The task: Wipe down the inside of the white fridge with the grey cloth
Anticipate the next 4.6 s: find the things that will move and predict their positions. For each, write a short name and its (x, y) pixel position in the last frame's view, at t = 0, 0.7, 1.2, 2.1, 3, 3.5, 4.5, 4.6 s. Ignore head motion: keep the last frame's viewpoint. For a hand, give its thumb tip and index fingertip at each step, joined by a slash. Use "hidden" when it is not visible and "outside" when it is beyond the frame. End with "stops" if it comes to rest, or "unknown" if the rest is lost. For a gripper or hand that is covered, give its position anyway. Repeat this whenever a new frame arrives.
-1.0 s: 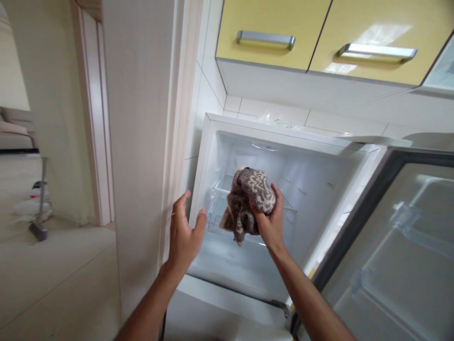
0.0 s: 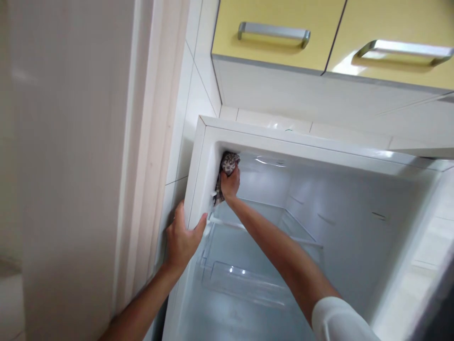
grey patterned cloth: (227, 170) (239, 174) (287, 184) hidden (244, 216) (289, 220) (265, 203) (263, 201)
right hand: (224, 173)/(234, 161) (245, 176)/(240, 169) (286, 187)/(288, 182) unknown

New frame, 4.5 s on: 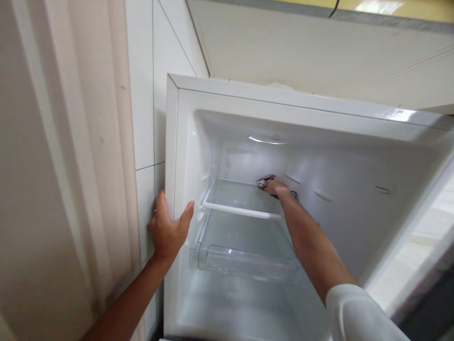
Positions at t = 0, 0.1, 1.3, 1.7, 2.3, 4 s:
grey patterned cloth: (261, 184) (258, 183) (325, 178) (305, 162) (263, 167) (344, 311)

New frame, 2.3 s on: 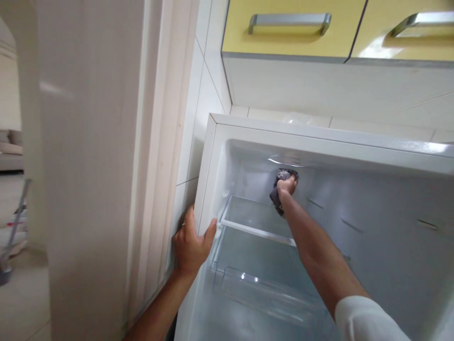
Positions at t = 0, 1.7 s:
grey patterned cloth: (282, 187) outside
right hand: (282, 182)/(288, 173) outside

